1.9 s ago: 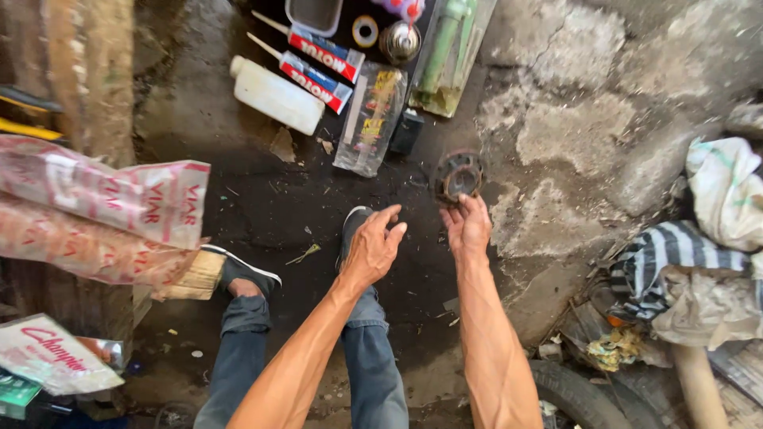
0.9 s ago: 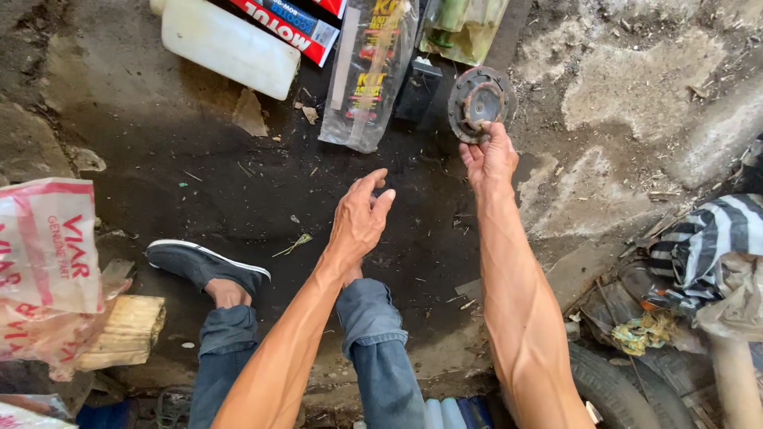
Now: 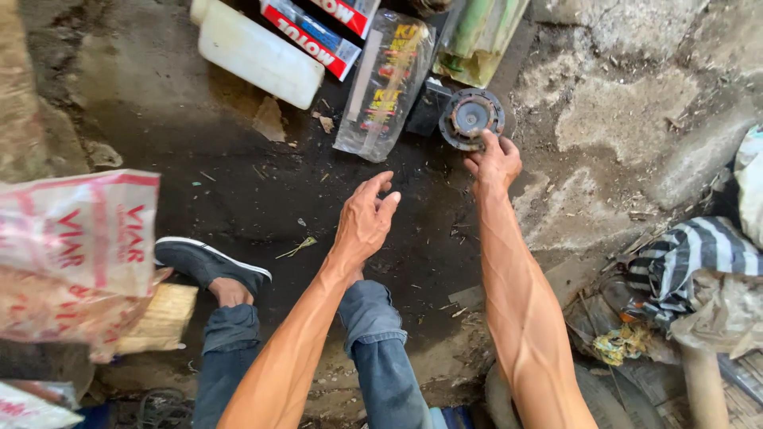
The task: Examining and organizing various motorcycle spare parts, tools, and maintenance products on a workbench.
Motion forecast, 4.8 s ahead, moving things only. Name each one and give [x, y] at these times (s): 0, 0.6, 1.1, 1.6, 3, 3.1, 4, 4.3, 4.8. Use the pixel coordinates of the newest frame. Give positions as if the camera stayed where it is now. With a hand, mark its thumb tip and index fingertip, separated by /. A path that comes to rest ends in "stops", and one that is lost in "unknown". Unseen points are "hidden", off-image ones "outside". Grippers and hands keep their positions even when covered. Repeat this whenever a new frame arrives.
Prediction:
round metal motorcycle horn: [472, 118] [453, 144] stops
left hand: [395, 196]/[388, 173] [354, 228]/[349, 197] [172, 375]/[184, 342] outside outside outside outside outside outside
right hand: [487, 131]/[499, 135] [447, 176]/[452, 168] [395, 197]/[401, 179] [278, 256]/[290, 230] outside outside outside outside outside

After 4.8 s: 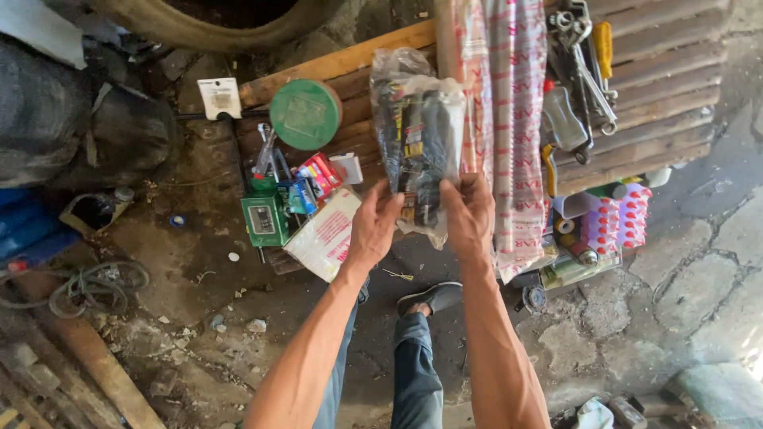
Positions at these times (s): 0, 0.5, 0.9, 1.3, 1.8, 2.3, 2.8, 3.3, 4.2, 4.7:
black KIT sachets in clear plastic: [424, 157] [466, 196] [481, 225] [524, 287] [541, 305] [540, 300] [526, 279] [511, 259] [506, 253] [495, 255]
left hand: [400, 197]/[391, 179] [444, 206]/[452, 193] [470, 247]/[474, 226] [516, 301]/[521, 272] [535, 316]/[533, 286] [525, 320]/[524, 293] [507, 299]/[504, 275] [493, 281]/[492, 260] [491, 279]/[488, 260] [494, 286]/[492, 265]
right hand: [444, 182]/[450, 186] [483, 230]/[488, 230] [517, 274]/[533, 243] [549, 310]/[550, 285] [552, 319]/[554, 303] [545, 306]/[548, 297] [530, 283]/[531, 277] [512, 263]/[514, 258] [505, 257]/[506, 255] [500, 270]/[502, 274]

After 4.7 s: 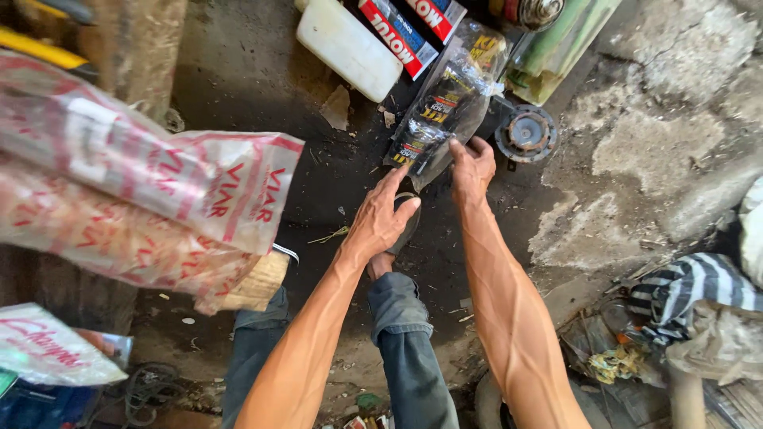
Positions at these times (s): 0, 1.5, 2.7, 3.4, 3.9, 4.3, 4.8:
black KIT sachets in clear plastic: [444, 117] [435, 90] stops
left hand: [415, 200]/[402, 164] [77, 361]/[106, 319] outside outside outside unknown
right hand: [454, 140]/[472, 136] [307, 249]/[326, 212] outside outside outside unknown

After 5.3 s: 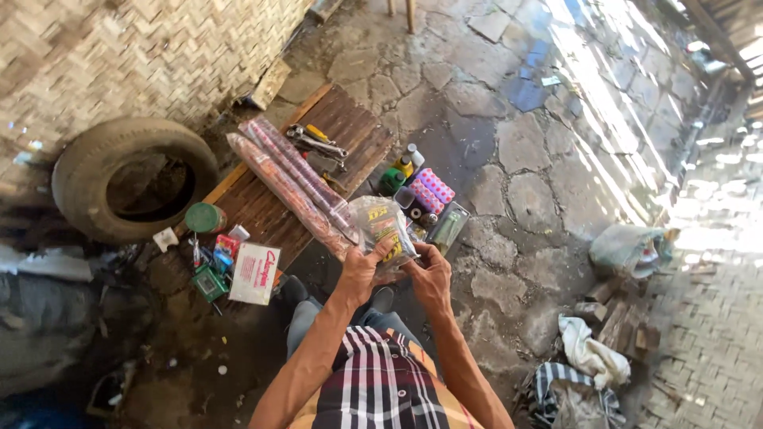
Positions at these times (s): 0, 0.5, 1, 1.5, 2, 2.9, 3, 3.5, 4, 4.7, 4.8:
black KIT sachets in clear plastic: [384, 232] [404, 243] [428, 266] [429, 275] [436, 270] [408, 288] [403, 288] [377, 285] [361, 307] [408, 301] [409, 297]
left hand: [389, 241]/[393, 236] [408, 269]/[410, 261] [422, 307]/[422, 291] [420, 316]/[420, 304] [419, 303]/[420, 297] [382, 302]/[374, 300] [379, 303]/[372, 302] [350, 301]/[344, 296] [324, 311]/[319, 304] [350, 312]/[344, 312] [355, 307]/[349, 308]
right hand: [403, 256]/[408, 246] [451, 263]/[427, 249] [445, 261]/[424, 255] [441, 263]/[432, 257] [443, 269]/[453, 251] [416, 280]/[424, 268] [411, 279]/[418, 267] [382, 276]/[390, 265] [364, 295]/[373, 286] [412, 287]/[418, 281] [413, 285]/[420, 279]

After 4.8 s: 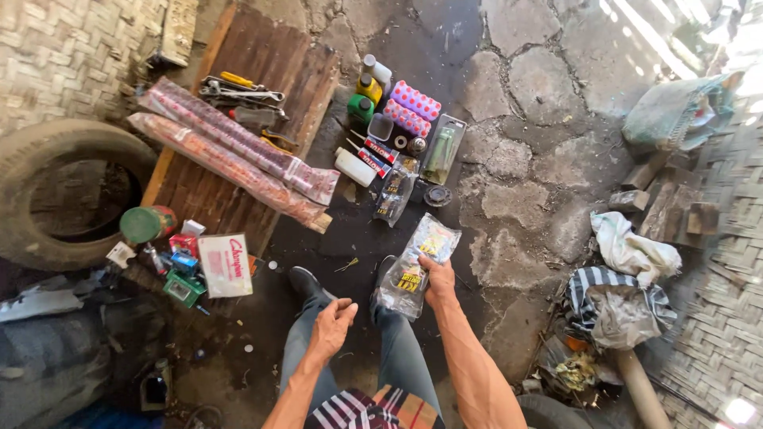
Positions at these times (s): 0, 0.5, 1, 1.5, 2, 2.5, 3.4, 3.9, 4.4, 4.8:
black KIT sachets in clear plastic: [418, 266] [412, 245] [406, 232] [410, 220] [412, 228] stops
white Champion label packet: [225, 265] [225, 265] [225, 265] [225, 265] [225, 265] [225, 265] [225, 265] [253, 264] [261, 259] [267, 247]
left hand: [354, 306]/[348, 302] [373, 257]/[369, 256] [377, 246]/[373, 245] [379, 239]/[374, 235] [378, 243]/[373, 239] [361, 241]/[360, 240] [272, 242]/[272, 241] [240, 274]/[234, 274] [239, 275]/[228, 273] [246, 269]/[246, 266]
right hand: [421, 258]/[429, 247] [410, 237]/[417, 227] [401, 224]/[406, 217] [403, 218]/[409, 211] [411, 229]/[419, 225] [419, 218]/[427, 215] [341, 213]/[344, 205] [266, 251]/[273, 247] [264, 249]/[269, 248] [262, 230]/[267, 229]

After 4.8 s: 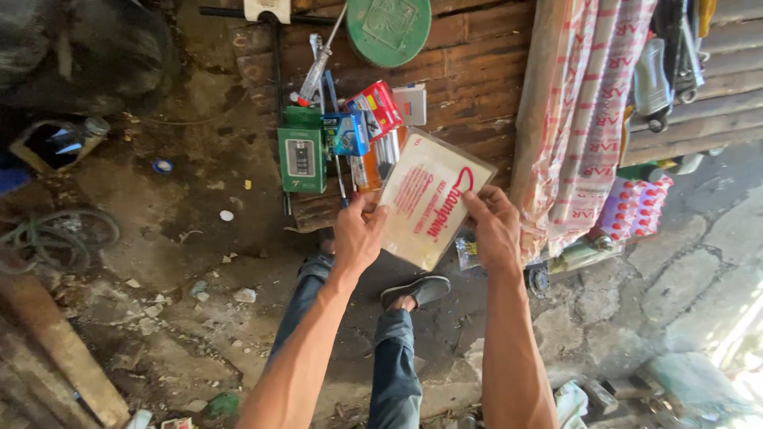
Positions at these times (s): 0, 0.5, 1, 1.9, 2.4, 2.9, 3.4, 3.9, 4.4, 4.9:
white Champion label packet: [429, 200] [481, 155] [489, 115] [481, 110] [488, 111] stops
round tub with green lid: [389, 25] [389, 25] [389, 25] [389, 25] [389, 25] [389, 34] [400, 22] [472, 82] [534, 222] [581, 289]
left hand: [385, 207]/[382, 195] [438, 179]/[435, 174] [420, 199]/[416, 186] [409, 201]/[408, 193] [445, 146]/[435, 130] [327, 79]/[327, 52] [328, 88]/[334, 70] [380, 92]/[418, 93] [519, 190]/[548, 193] [611, 280]/[624, 275]
right hand: [469, 194]/[469, 191] [506, 184]/[510, 172] [515, 141]/[520, 129] [516, 160]/[539, 134] [509, 154]/[553, 123] [368, 80]/outside [375, 56]/outside [448, 125]/[563, 49] [542, 275]/[655, 232] [651, 339]/[720, 326]

